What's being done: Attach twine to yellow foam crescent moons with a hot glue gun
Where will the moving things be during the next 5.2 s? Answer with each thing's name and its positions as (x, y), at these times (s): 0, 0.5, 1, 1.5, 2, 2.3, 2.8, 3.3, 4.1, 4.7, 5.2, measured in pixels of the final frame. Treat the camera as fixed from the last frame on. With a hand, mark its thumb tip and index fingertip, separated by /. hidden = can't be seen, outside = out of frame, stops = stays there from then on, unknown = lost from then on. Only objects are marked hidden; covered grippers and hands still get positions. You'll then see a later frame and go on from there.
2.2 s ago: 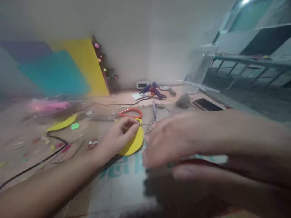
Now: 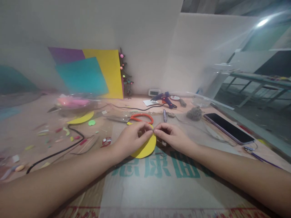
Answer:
yellow foam crescent moon: (147, 148) (147, 147) (147, 147) (148, 145) (145, 149) (148, 146) (147, 148) (147, 148) (147, 148) (151, 145) (154, 131)
long piece of twine: (154, 130) (153, 129) (153, 129) (154, 128) (153, 131) (153, 129) (153, 129) (153, 129) (153, 130) (155, 127) (158, 124)
left hand: (151, 131)/(152, 132) (151, 130)/(153, 130) (150, 128)/(152, 131) (151, 129)/(153, 128) (152, 130)/(150, 133) (150, 128)/(152, 129) (151, 130)/(151, 132) (150, 128)/(151, 131) (151, 130)/(151, 131) (153, 134)/(151, 132) (151, 138)/(155, 126)
right hand: (152, 130)/(155, 135) (152, 131)/(154, 134) (153, 129)/(155, 134) (154, 128)/(155, 132) (152, 133)/(153, 135) (154, 130)/(155, 134) (153, 129)/(155, 135) (153, 130)/(155, 135) (153, 132)/(154, 135) (155, 127)/(158, 131) (159, 124)/(160, 128)

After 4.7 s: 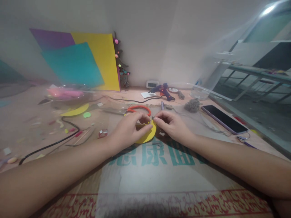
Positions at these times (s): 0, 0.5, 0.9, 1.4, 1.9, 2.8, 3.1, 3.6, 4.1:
yellow foam crescent moon: (149, 136) (152, 123) (154, 120) (147, 113) (147, 121) (156, 128) stops
blue hot glue gun: (162, 91) (162, 91) (162, 91) (162, 91) (162, 91) (162, 91) (162, 89) (174, 81) (182, 113)
long piece of twine: (153, 119) (156, 115) (160, 113) (155, 123) (151, 117) (163, 117) (163, 116) (162, 118) (161, 119)
left hand: (151, 125)/(149, 123) (149, 129)/(153, 118) (147, 128)/(156, 114) (143, 119)/(153, 107) (145, 112)/(147, 114) (146, 112)/(144, 117) (147, 115)/(145, 117) (147, 114)/(145, 119) (148, 117)/(146, 119)
right hand: (153, 118)/(155, 123) (157, 115)/(158, 120) (160, 113)/(161, 119) (163, 111)/(157, 115) (154, 119)/(154, 123) (170, 98)/(171, 93) (160, 95)/(162, 93) (168, 87)/(168, 94) (172, 119)/(172, 119)

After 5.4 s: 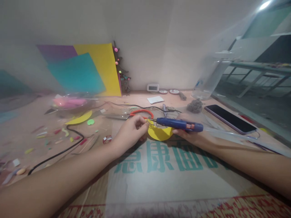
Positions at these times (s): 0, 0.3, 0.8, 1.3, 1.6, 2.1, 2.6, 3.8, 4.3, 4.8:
blue hot glue gun: (180, 125) (178, 125) (178, 125) (178, 124) (179, 124) (179, 124) (179, 123) (186, 108) (188, 90) (164, 88)
long piece of twine: (153, 125) (154, 126) (154, 126) (154, 126) (154, 126) (153, 126) (152, 124) (162, 121) (164, 121) (165, 122)
right hand: (171, 128)/(175, 128) (169, 128)/(175, 130) (169, 129)/(175, 129) (169, 129)/(175, 130) (170, 129)/(176, 130) (169, 128)/(176, 129) (169, 126)/(177, 128) (178, 110)/(177, 122) (181, 97)/(179, 102) (163, 92)/(164, 92)

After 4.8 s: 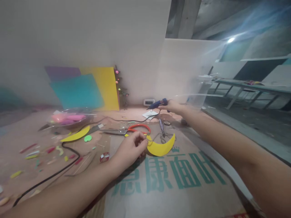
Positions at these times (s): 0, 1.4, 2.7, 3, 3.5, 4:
yellow foam crescent moon: (160, 149) (163, 160) (159, 157) (160, 160) (160, 158) (159, 157)
long piece of twine: (161, 137) (152, 143) (152, 143) (153, 143) (154, 140) (154, 143)
right hand: (158, 108)/(159, 108) (155, 148)/(146, 131) (155, 142)/(155, 141) (152, 149)/(149, 131) (157, 139)/(152, 130) (155, 141)/(155, 143)

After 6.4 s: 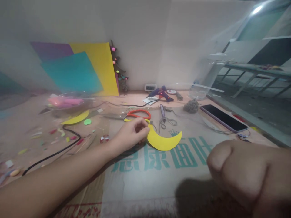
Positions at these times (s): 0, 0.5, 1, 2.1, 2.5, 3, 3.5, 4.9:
yellow foam crescent moon: (163, 143) (162, 143) (163, 143) (159, 141) (154, 138) (159, 140) stops
long piece of twine: (161, 125) (163, 124) (163, 125) (152, 125) (163, 123) stops
short twine scrap: hidden hidden hidden (163, 160) (161, 159) hidden hidden (162, 143)

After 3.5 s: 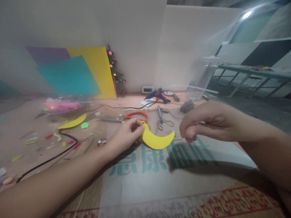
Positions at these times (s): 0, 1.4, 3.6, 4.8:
left hand: (146, 127)/(142, 129) (146, 127)/(142, 130) (145, 125)/(144, 129) (146, 129)/(145, 121)
right hand: (183, 135)/(183, 140) (233, 178)/(206, 164) (186, 116)/(177, 102) unknown

